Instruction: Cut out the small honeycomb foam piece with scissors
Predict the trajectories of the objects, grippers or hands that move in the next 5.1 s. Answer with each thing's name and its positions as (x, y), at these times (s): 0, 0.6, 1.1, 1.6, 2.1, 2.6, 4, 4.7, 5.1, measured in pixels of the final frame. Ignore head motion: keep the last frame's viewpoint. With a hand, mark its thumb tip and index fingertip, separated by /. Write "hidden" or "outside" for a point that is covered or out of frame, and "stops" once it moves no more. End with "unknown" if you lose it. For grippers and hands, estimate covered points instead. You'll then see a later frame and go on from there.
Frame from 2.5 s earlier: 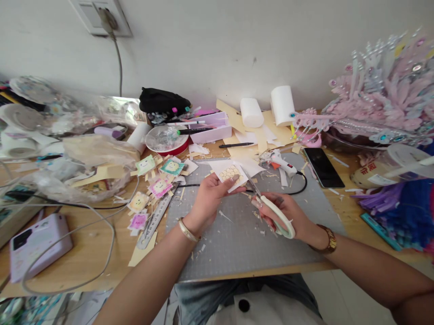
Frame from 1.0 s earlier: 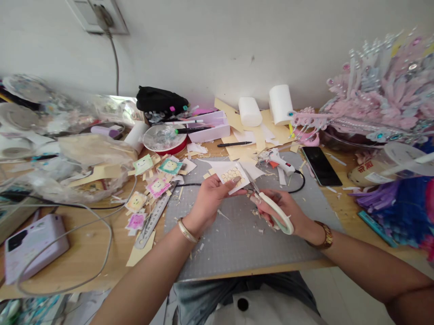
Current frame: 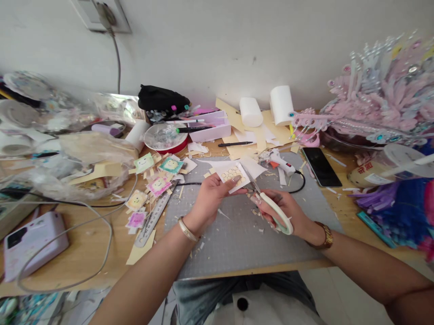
white-handled scissors: (260, 194) (263, 194) (264, 193) (264, 194) (263, 194) (273, 198) (266, 196) (267, 225) (261, 222)
small honeycomb foam piece: (233, 176) (231, 176) (237, 181) (238, 182) (238, 182) (227, 177) (218, 205) stops
white paper sheet: (249, 166) (244, 164) (249, 166) (250, 164) (250, 163) (230, 156) (242, 210) (245, 207) (245, 204)
left hand: (242, 177)/(244, 172) (238, 180)/(236, 168) (246, 186)/(246, 174) (248, 187)/(243, 186) (247, 185)/(248, 178) (234, 181)/(236, 176) (222, 215)/(224, 213) (217, 217)/(222, 210) (218, 213)/(220, 210)
right hand: (252, 205)/(254, 202) (256, 202)/(263, 210) (258, 201)/(264, 208) (258, 203)/(261, 208) (256, 204)/(260, 208) (274, 212)/(271, 213) (259, 210)/(260, 203) (269, 231)/(270, 237) (258, 232)/(260, 236)

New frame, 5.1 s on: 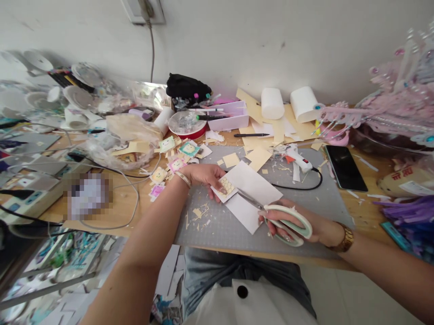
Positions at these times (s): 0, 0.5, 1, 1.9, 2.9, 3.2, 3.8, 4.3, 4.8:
white-handled scissors: (266, 210) (264, 207) (265, 188) (271, 169) (282, 167) (287, 179) (278, 180) (274, 182) (274, 182)
small honeycomb foam piece: (226, 187) (225, 185) (230, 179) (248, 177) (244, 168) (238, 169) (239, 171) stops
white paper sheet: (252, 192) (251, 186) (246, 180) (252, 160) (257, 160) stops
left hand: (225, 196)/(229, 195) (226, 194)/(228, 192) (232, 186)/(236, 183) (257, 184)/(256, 179) (247, 164)/(250, 168) (240, 166)/(242, 168) (241, 169)/(244, 169) (242, 172)/(246, 172) (242, 173)/(245, 174)
right hand: (261, 218)/(263, 224) (259, 215)/(263, 222) (256, 199)/(257, 190) (257, 181)/(268, 169) (276, 170)/(273, 175) (290, 184)/(284, 194) (276, 183)/(273, 195) (274, 189)/(272, 198) (273, 191)/(271, 197)

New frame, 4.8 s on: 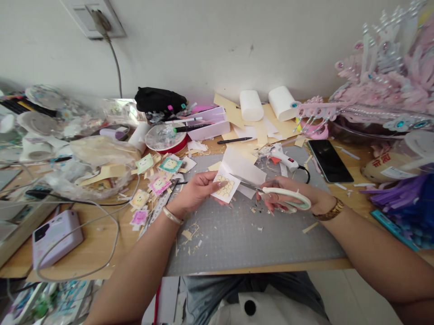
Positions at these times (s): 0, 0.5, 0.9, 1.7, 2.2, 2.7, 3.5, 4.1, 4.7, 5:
small honeycomb foam piece: (226, 186) (226, 186) (226, 186) (226, 187) (226, 187) (227, 188) (229, 195) stops
left hand: (227, 185)/(232, 184) (228, 185)/(232, 184) (228, 185)/(233, 182) (227, 185)/(234, 179) (227, 185)/(234, 177) (227, 186)/(235, 175) (228, 193)/(234, 169) (231, 196)/(239, 178) stops
right hand: (261, 200)/(262, 205) (261, 201)/(262, 205) (260, 204)/(261, 205) (257, 204)/(259, 204) (258, 204)/(256, 204) (262, 205)/(255, 201) (266, 213)/(254, 205) (263, 215)/(252, 206) (258, 212)/(251, 205) (257, 214)/(251, 205)

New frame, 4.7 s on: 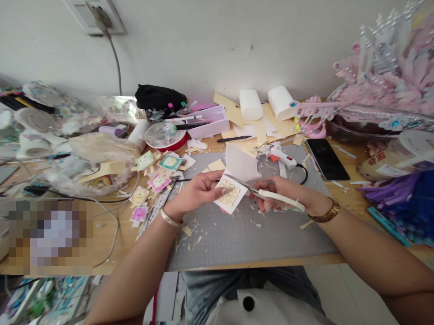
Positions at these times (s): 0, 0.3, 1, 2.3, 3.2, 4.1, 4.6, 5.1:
white-handled scissors: (258, 191) (258, 191) (258, 192) (251, 187) (268, 169) (297, 154) (292, 154) (292, 154)
small honeycomb foam piece: (230, 194) (230, 194) (230, 194) (242, 215) (243, 188) (267, 166) stops
white paper sheet: (241, 163) (241, 163) (240, 164) (241, 159) (230, 166) (230, 182) (233, 182) (228, 178)
left hand: (231, 192)/(239, 175) (230, 192)/(239, 175) (231, 192)/(239, 174) (239, 214)/(240, 173) (244, 189)/(232, 171) (204, 165)/(200, 163) (230, 187)/(228, 176) (230, 188)/(226, 170)
right hand: (257, 207)/(250, 201) (256, 209)/(250, 201) (255, 209)/(249, 201) (243, 207)/(245, 192) (253, 179)/(259, 171) (274, 162)/(282, 158) stops

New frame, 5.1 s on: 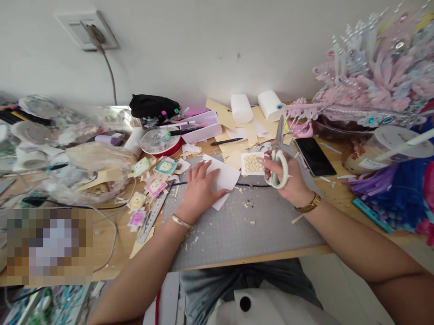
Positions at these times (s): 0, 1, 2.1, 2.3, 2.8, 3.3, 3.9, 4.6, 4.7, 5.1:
white-handled scissors: (278, 153) (263, 165) (267, 161) (270, 159) (270, 158) (268, 160) (259, 170) (263, 170) (266, 182) (262, 191)
small honeycomb foam piece: (254, 163) (241, 180) (245, 174) (247, 172) (248, 170) (247, 171) (237, 185) (224, 180) (225, 181) (228, 183)
white paper sheet: (221, 179) (185, 161) stops
small plain yellow square: (211, 169) (211, 169) (212, 165) (208, 162) (217, 171) (224, 181) hidden hidden hidden hidden
left hand: (224, 188)/(219, 171) (232, 185)/(227, 174) (210, 174)/(210, 175) (206, 169)/(206, 174) (223, 179)/(218, 176) (228, 192)/(215, 201) (238, 188)/(241, 185) (226, 180)/(230, 182) (226, 180)/(232, 182) (229, 183)/(234, 187)
right hand: (259, 161)/(268, 156) (248, 176)/(254, 170) (251, 170)/(258, 165) (253, 169)/(260, 164) (253, 167)/(260, 162) (252, 169)/(259, 164) (243, 179)/(250, 175) (265, 182)/(254, 175) (268, 193)/(255, 188) (259, 203)/(255, 200)

